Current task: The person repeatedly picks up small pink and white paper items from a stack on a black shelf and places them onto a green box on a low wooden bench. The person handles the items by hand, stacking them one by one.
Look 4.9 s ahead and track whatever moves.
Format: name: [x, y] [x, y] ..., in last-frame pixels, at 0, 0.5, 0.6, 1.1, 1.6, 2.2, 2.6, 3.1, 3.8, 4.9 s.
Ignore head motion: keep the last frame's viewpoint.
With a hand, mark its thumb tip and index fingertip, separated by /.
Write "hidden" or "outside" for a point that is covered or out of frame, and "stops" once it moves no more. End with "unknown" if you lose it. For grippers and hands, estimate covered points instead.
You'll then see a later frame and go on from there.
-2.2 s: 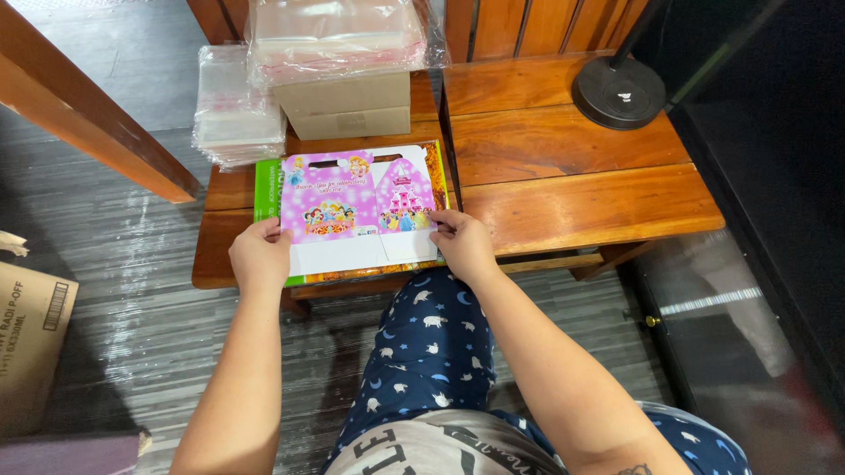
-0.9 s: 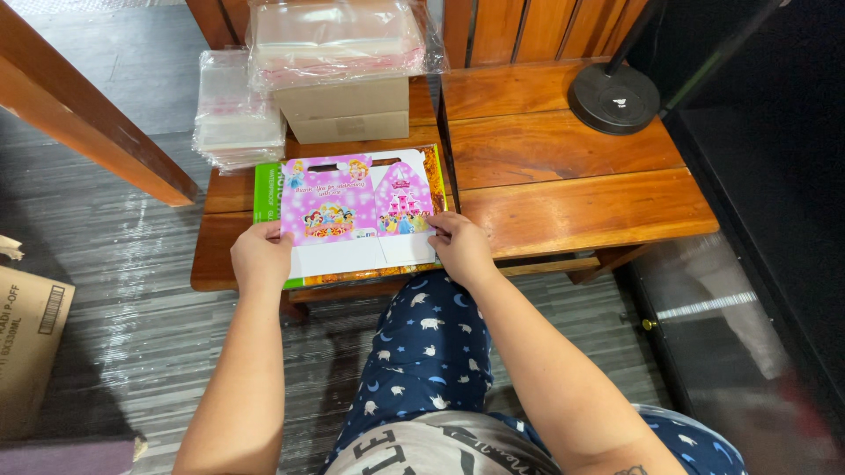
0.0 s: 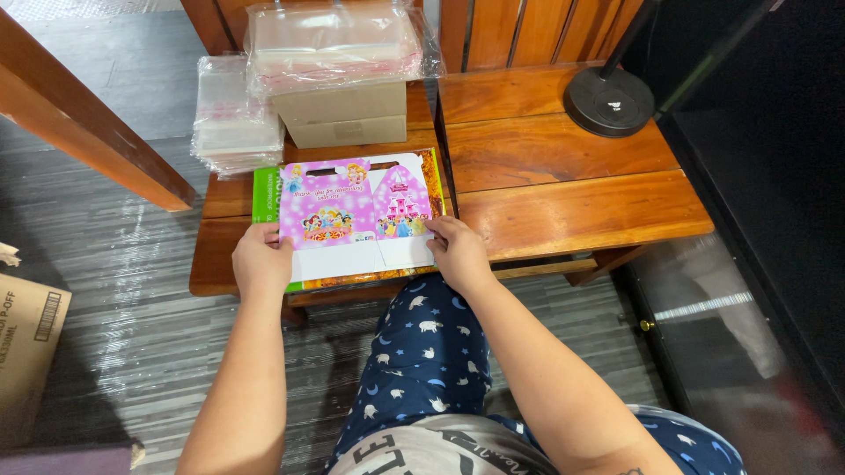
pink and white flat paper gift box: [357, 218] [356, 220] [476, 202] stops
left hand: [291, 248]/[280, 235] [287, 245]/[272, 239] [280, 242]/[264, 236] [430, 182]/[427, 170] outside outside outside outside outside outside
right hand: [427, 246]/[423, 224] [426, 248]/[427, 226] [443, 241]/[447, 228] [642, 253]/[645, 238] outside outside outside outside outside outside

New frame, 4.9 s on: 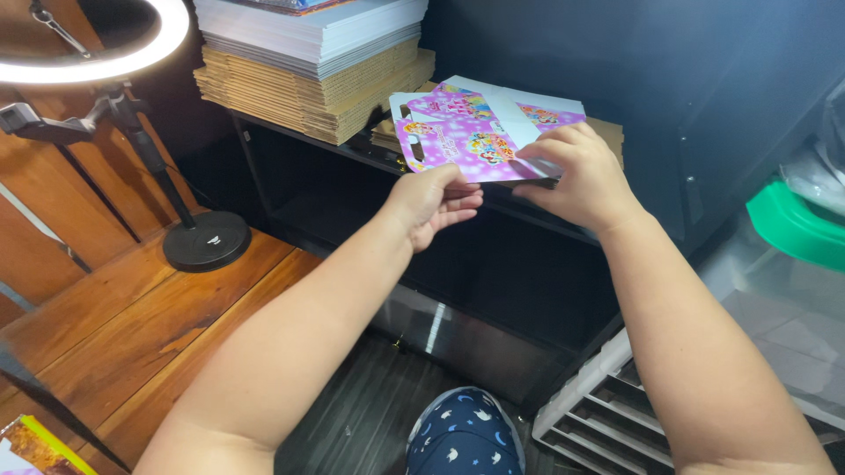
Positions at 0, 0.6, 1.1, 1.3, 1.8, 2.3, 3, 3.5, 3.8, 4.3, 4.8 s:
pink and white flat paper gift box: [473, 136] [446, 134] [439, 129] [452, 132] [464, 146] [429, 175] [223, 276] outside outside outside outside
left hand: [467, 186]/[480, 192] [451, 163]/[445, 175] [402, 172]/[393, 155] [402, 169]/[402, 153] [392, 173]/[397, 162] [341, 197]/[348, 186] [110, 331]/[121, 307] outside outside outside outside
right hand: [516, 198]/[524, 164] [470, 196]/[468, 186] [528, 140]/[526, 125] [556, 126]/[564, 114] [551, 150]/[555, 131] [518, 187]/[518, 163] [328, 268]/[332, 242] [132, 384]/[143, 361] [68, 463]/[80, 438] outside outside

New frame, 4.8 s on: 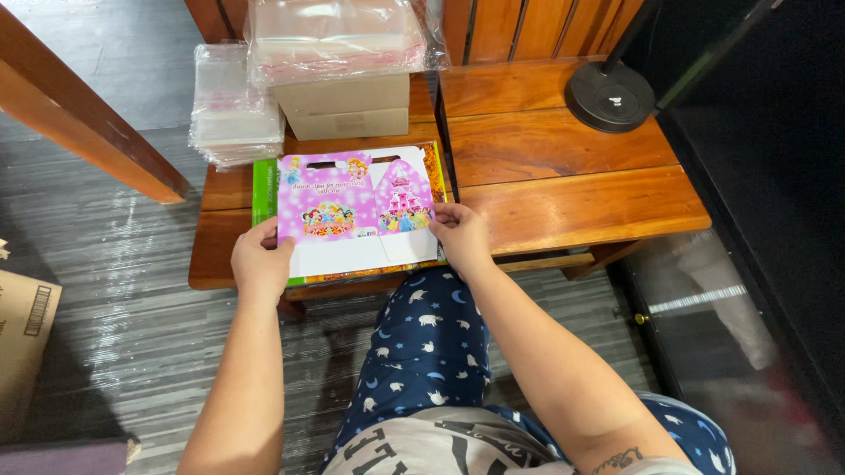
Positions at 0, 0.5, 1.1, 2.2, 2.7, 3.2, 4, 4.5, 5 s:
pink and white flat paper gift box: [358, 212] [359, 211] [358, 208] [412, 203] [412, 203] [412, 203] hidden hidden hidden
left hand: [294, 245]/[279, 223] [298, 244]/[283, 225] [299, 247]/[282, 228] [317, 217]/[303, 194] unknown
right hand: [425, 225]/[433, 209] [430, 229]/[434, 212] [429, 231]/[426, 222] [483, 266]/[480, 259] unknown

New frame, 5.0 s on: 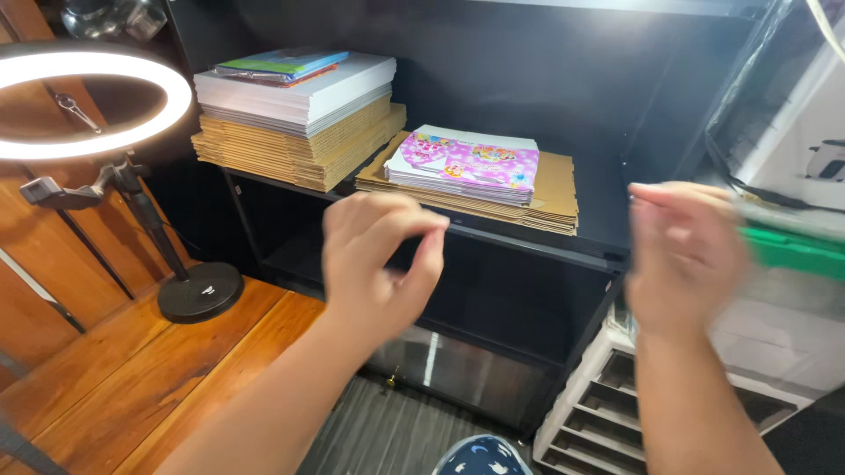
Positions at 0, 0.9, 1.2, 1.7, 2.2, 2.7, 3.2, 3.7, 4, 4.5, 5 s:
pink and white flat paper gift box: [465, 160] [465, 155] [465, 155] [463, 152] [457, 152] [453, 162] [442, 171] [432, 182] [423, 187] [398, 195] [380, 198]
left hand: [419, 243]/[409, 240] [466, 204]/[470, 176] [465, 208]/[467, 178] [461, 209]/[462, 178] [444, 206]/[430, 185] [480, 244]/[469, 216] [484, 195]/[476, 206] [429, 219]/[421, 221] [395, 215]/[400, 220] [353, 218]/[346, 218] [340, 234]/[326, 221]
right hand: [735, 234]/[710, 261] [509, 194]/[509, 190] [511, 193]/[511, 191] [496, 189]/[496, 189] [487, 164]/[490, 164] [432, 206]/[437, 203] [483, 165]/[487, 167] [517, 179]/[519, 173] [520, 211]/[506, 176] [485, 200]/[471, 196] [463, 210]/[448, 202]

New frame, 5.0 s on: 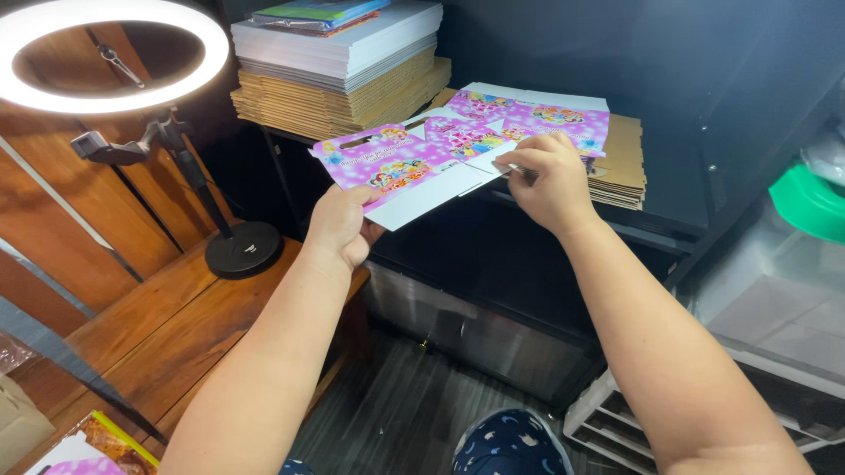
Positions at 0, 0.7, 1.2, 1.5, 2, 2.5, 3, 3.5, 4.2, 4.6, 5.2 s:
pink and white flat paper gift box: [422, 162] [355, 212] [183, 309] [23, 447] outside outside outside outside outside outside hidden
left hand: [381, 199]/[367, 185] [308, 245]/[298, 219] [168, 327]/[151, 310] [50, 460]/[8, 454] outside outside outside outside outside [218, 339]/[204, 327] [439, 195]/[439, 191]
right hand: [514, 177]/[498, 168] [450, 202]/[451, 184] [330, 276]/[337, 256] [243, 355]/[245, 332] [139, 467]/[146, 440] outside outside outside [225, 409]/[222, 404] [381, 300]/[375, 293] [625, 171]/[618, 151]

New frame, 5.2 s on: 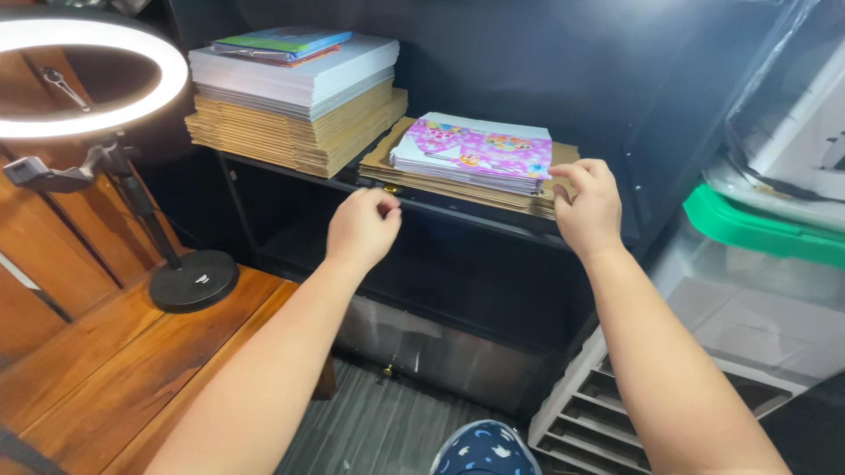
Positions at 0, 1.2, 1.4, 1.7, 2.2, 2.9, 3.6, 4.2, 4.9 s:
pink and white flat paper gift box: [475, 145] [483, 144] [479, 152] [468, 159] [462, 163] [423, 186] [407, 185] [390, 188] [297, 256]
left hand: [398, 219]/[398, 216] [452, 194]/[440, 188] [476, 218]/[469, 212] [497, 243]/[502, 227] [501, 194]/[501, 201] [395, 212]/[396, 209] [347, 220]/[348, 213] [322, 221]/[322, 205] [216, 304]/[212, 281]
right hand: [561, 195]/[554, 177] [548, 166]/[548, 162] [526, 182]/[527, 178] [471, 214]/[473, 211] [514, 168]/[516, 169] [536, 221]/[520, 175] [475, 204]/[470, 196] [474, 198]/[478, 178] [391, 262]/[393, 237]

